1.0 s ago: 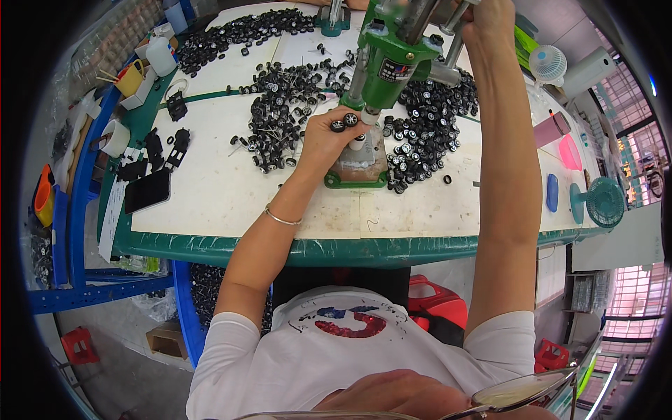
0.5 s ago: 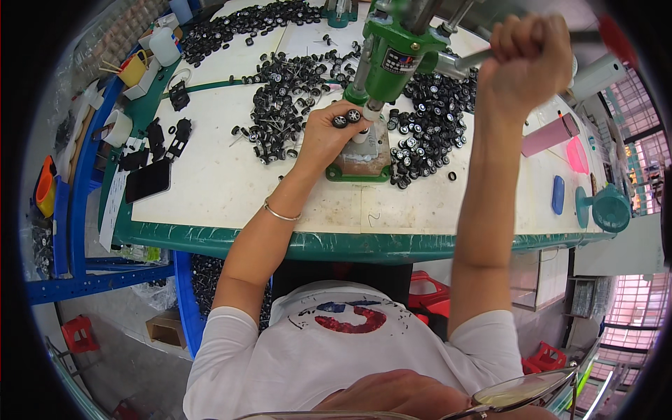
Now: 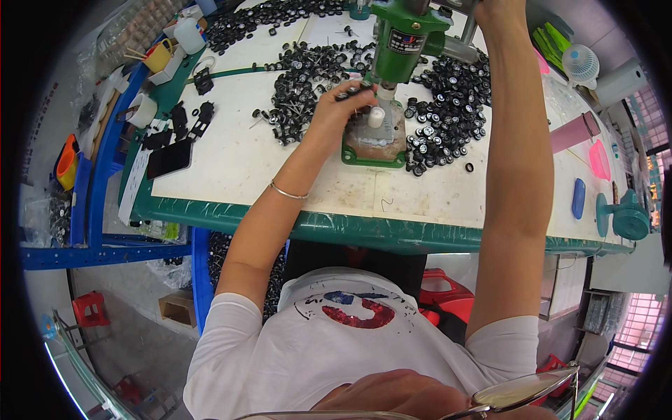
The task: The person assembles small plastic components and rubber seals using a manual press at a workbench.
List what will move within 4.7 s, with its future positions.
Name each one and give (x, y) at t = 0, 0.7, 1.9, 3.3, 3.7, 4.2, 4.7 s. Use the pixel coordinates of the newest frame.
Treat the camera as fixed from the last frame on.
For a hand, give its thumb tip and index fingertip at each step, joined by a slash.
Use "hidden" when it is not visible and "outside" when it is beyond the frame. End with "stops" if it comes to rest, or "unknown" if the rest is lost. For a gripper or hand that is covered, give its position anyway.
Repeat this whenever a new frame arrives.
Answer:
metal press lever with red knob: (474, 16) (468, 24) (468, 24) (475, 10) (490, 14) (538, 24) (473, 8)
bunch of black toy wheels on axles: (353, 94) (296, 157) (341, 108) (364, 100) (363, 100) (362, 102) (332, 91)
left hand: (368, 98)/(369, 92) (306, 165)/(305, 153) (357, 113)/(358, 113) (389, 107)/(387, 94) (388, 110)/(386, 98) (386, 112)/(384, 100) (352, 87)/(347, 85)
right hand: outside (435, 108)/(433, 104) (388, 115)/(385, 106) outside outside (578, 32)/(555, 44) outside

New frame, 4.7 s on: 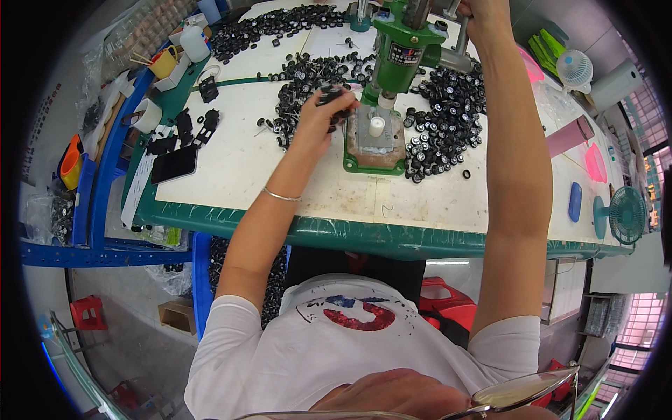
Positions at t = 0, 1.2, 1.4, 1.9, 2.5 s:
bunch of black toy wheels on axles: (333, 101) (317, 118) (339, 109) (339, 114) (360, 107)
small black toy wheel: hidden (414, 141) (396, 120) (377, 121) (377, 122)
left hand: (352, 97)/(347, 95) (329, 108)/(330, 103) (353, 112)/(354, 108) (355, 120)/(354, 117) (377, 118)/(374, 113)
right hand: outside (420, 142)/(419, 137) (401, 119)/(397, 113) (382, 128)/(382, 121) (413, 113)/(415, 97)

